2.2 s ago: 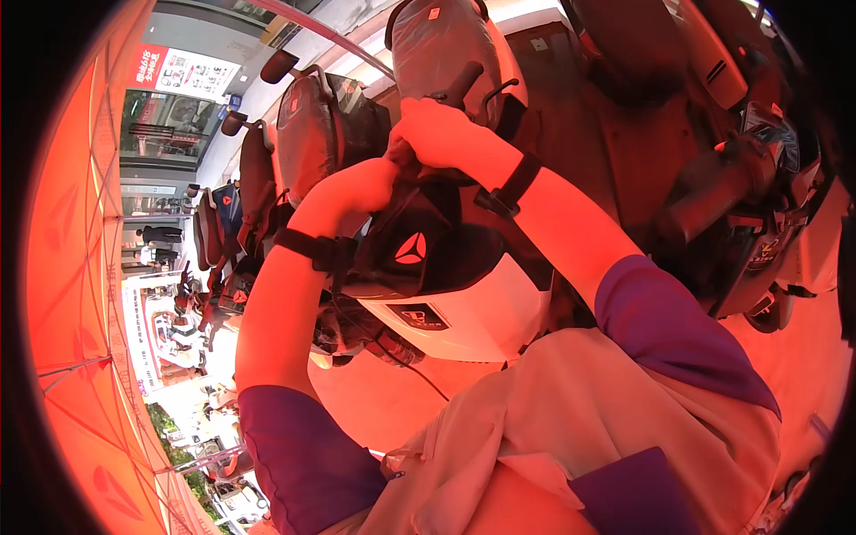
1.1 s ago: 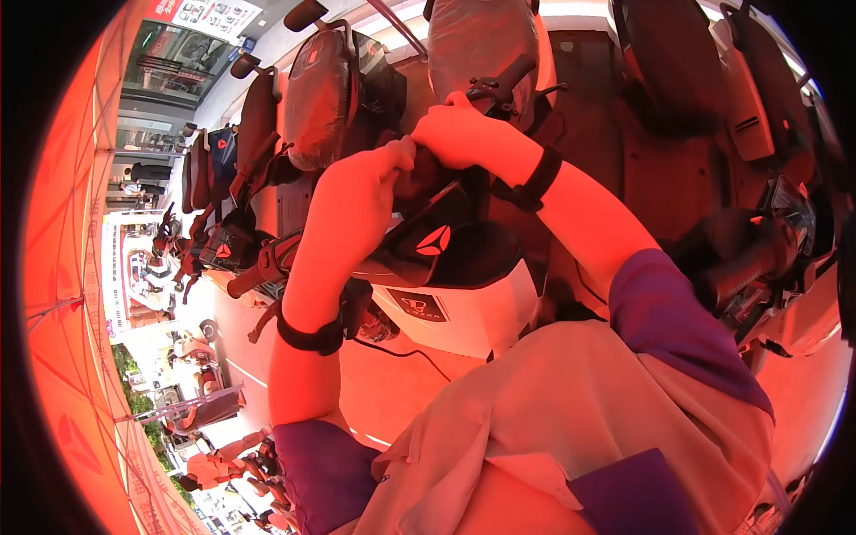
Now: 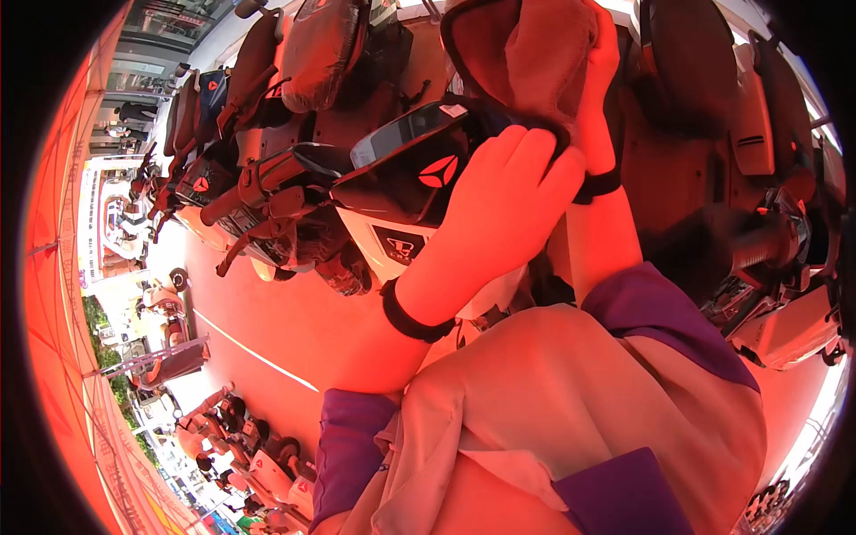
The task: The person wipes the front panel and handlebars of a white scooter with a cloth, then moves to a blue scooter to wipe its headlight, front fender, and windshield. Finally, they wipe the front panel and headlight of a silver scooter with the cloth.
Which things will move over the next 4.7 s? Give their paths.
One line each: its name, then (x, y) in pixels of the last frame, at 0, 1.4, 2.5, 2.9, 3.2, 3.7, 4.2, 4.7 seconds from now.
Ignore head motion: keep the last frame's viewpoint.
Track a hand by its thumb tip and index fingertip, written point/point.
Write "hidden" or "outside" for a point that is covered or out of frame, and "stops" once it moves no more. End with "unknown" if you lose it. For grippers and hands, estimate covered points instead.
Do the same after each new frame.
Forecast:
purple and grey cleaning cloth: (524, 64) (300, 207) (414, 273) (410, 300) (459, 241) (497, 235) (461, 255) (483, 233)
left hand: (539, 181)/(569, 155) (348, 293)/(346, 287) (434, 298)/(409, 277) (435, 309)/(413, 303) (468, 284)/(453, 261) (471, 262)/(470, 245) (421, 272)/(400, 252) (491, 267)/(469, 237)
right hand: (555, 43)/(557, 19) (327, 169)/(280, 149) (448, 297)/(424, 288) (434, 318)/(425, 316) (496, 258)/(481, 246) (520, 220)/(503, 191) (467, 217)/(458, 211) (500, 218)/(486, 197)

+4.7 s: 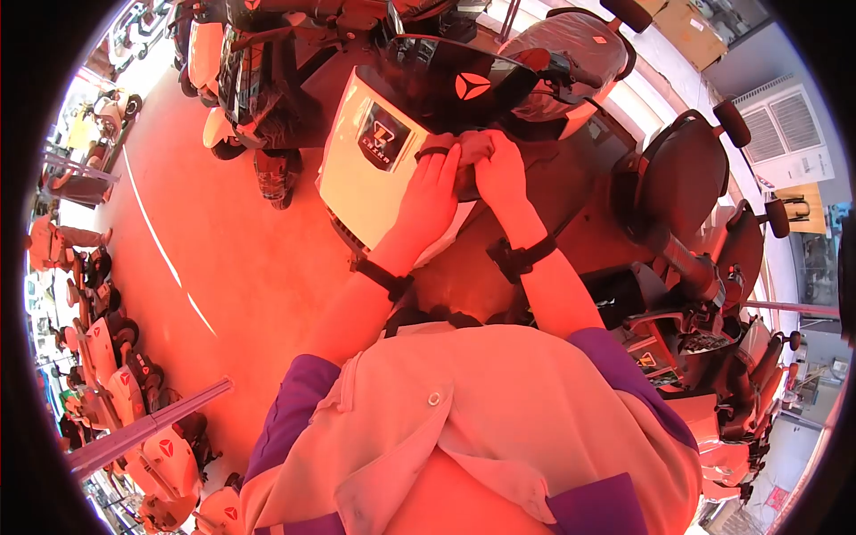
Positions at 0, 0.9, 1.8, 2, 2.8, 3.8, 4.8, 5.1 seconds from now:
purple and grey cleaning cloth: (463, 155) (334, 165) (364, 169) (374, 130) (357, 133) (202, 164) (191, 88) (207, 47)
left hand: (450, 187)/(454, 146) (344, 205)/(331, 189) (376, 210)/(362, 188) (388, 162)/(378, 136) (379, 174)/(373, 167) (187, 199)/(183, 182) (189, 87)/(196, 85) (192, 47)/(196, 40)
right hand: (481, 155)/(481, 134) (342, 185)/(327, 172) (371, 199)/(362, 195) (388, 155)/(370, 131) (371, 154)/(354, 140) (224, 134)/(231, 115) (192, 67)/(195, 46) (231, 31)/(228, 20)

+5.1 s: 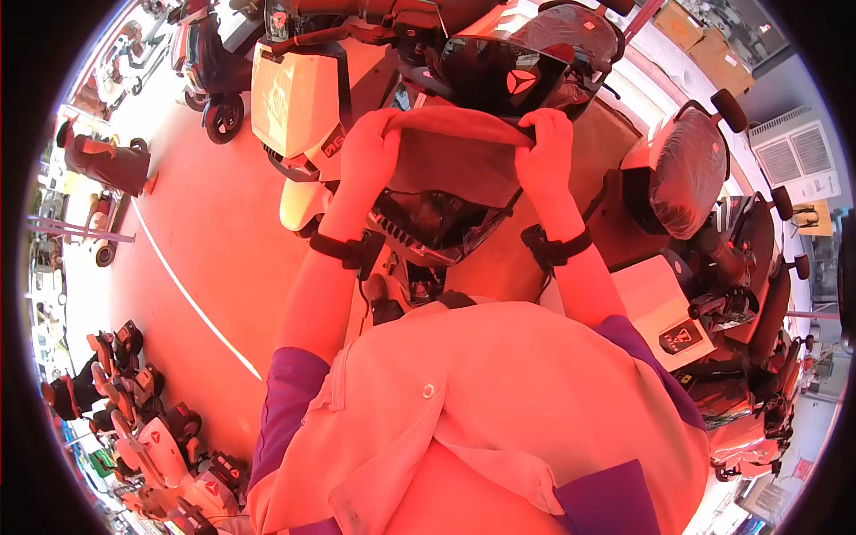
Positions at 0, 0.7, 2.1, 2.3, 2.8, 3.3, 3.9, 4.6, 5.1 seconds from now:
purple and grey cleaning cloth: (455, 151) (434, 117) (432, 122) (458, 128) (464, 166) (521, 146) (462, 78) (510, 102) (535, 91)
left hand: (393, 130)/(396, 114) (408, 134)/(418, 101) (393, 129)/(407, 98) (409, 142)/(428, 116) (431, 172)/(448, 163) (480, 159)/(508, 146) (401, 118)/(421, 109) (445, 111)/(475, 99) (472, 105)/(510, 91)
right hand: (521, 145)/(523, 122) (452, 152)/(448, 125) (432, 154)/(446, 132) (455, 151)/(473, 128) (463, 186)/(493, 177) (517, 151)/(544, 151) (456, 79)/(492, 65) (503, 95)/(528, 80) (536, 93)/(546, 78)

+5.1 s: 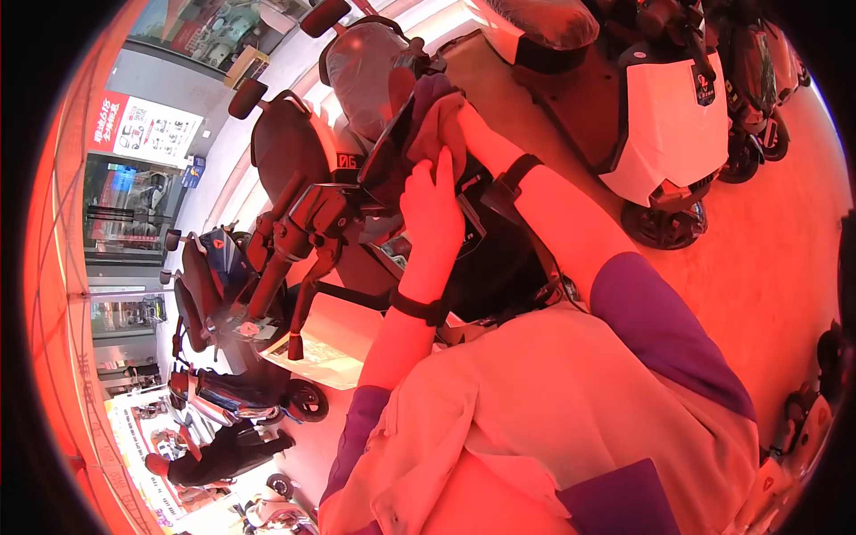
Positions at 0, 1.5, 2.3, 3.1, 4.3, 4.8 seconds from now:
purple and grey cleaning cloth: (436, 123) (498, 220) (436, 235) (499, 219) (370, 257) (368, 253)
left hand: (439, 193)/(439, 151) (489, 272)/(477, 251) (420, 280)/(417, 264) (473, 260)/(475, 246) (398, 275)/(378, 252) (396, 284)/(396, 276)
right hand: (433, 121)/(418, 105) (496, 267)/(497, 210) (436, 263)/(431, 225) (488, 247)/(497, 214) (376, 266)/(362, 250) (380, 276)/(362, 263)

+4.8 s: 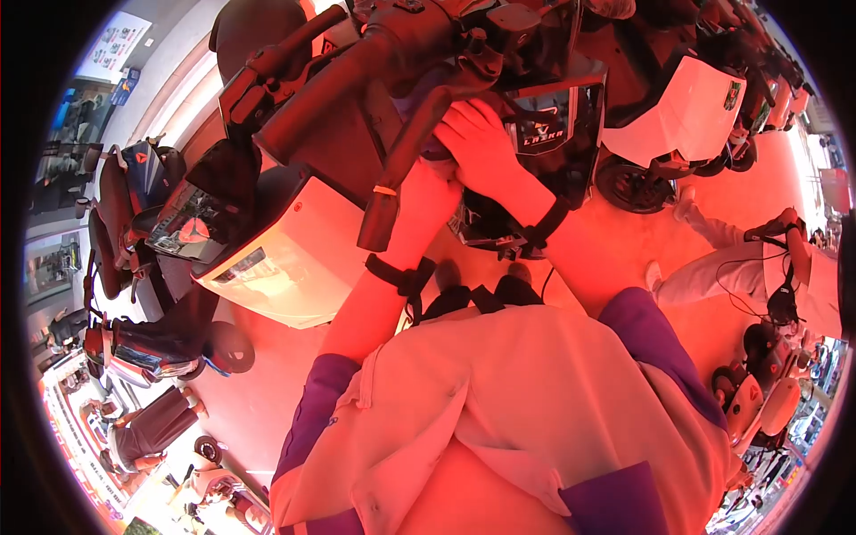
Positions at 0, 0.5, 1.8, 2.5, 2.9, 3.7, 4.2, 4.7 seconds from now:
purple and grey cleaning cloth: (431, 120) (502, 188) (592, 138) (599, 79) (542, 142) (278, 151) (253, 249) (249, 265)
left hand: (453, 172)/(455, 161) (534, 237)/(531, 225) (558, 167)/(566, 141) (556, 144)/(553, 114) (522, 207)/(518, 182) (245, 203)/(235, 160) (235, 293)/(218, 278) (268, 285)/(233, 278)
right hand: (450, 152)/(431, 128) (529, 209)/(509, 197) (597, 155)/(605, 118) (606, 89)/(618, 55) (541, 140)/(544, 101) (337, 149)/(265, 105) (289, 272)/(256, 259) (276, 271)/(249, 265)

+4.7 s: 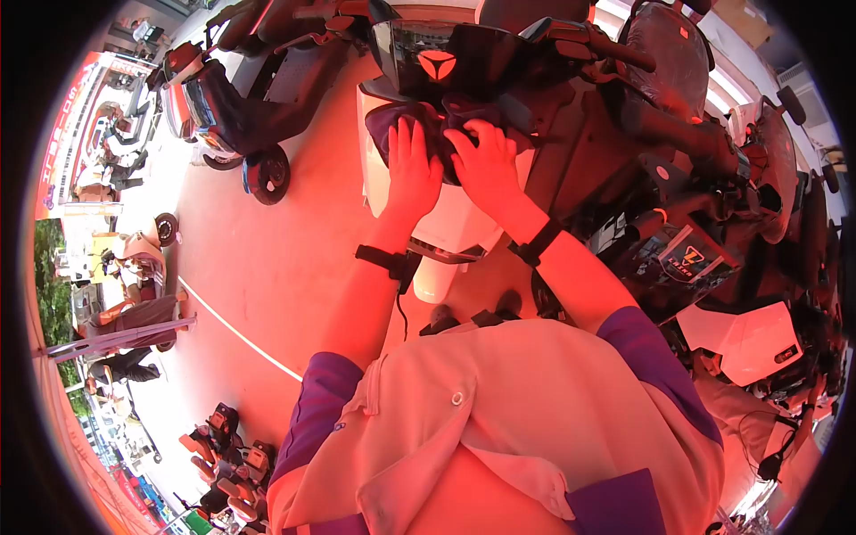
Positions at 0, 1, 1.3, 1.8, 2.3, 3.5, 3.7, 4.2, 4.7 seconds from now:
purple and grey cleaning cloth: (441, 134) (376, 166) (374, 48) (441, 39) (411, 154) (441, 167) (428, 207) (441, 153) (392, 117)
left hand: (432, 162)/(413, 127) (364, 178)/(358, 149) (351, 77)/(350, 46) (397, 71)/(415, 45) (390, 175)/(400, 159) (396, 176)/(413, 176) (384, 200)/(399, 203) (399, 166)/(413, 165) (358, 120)/(366, 110)
right hand: (457, 161)/(448, 134) (391, 184)/(383, 162) (399, 66)/(395, 33) (475, 54)/(492, 22) (419, 166)/(427, 146) (470, 182)/(499, 190) (439, 225)/(465, 238) (461, 178)/(490, 179) (407, 135)/(418, 120)

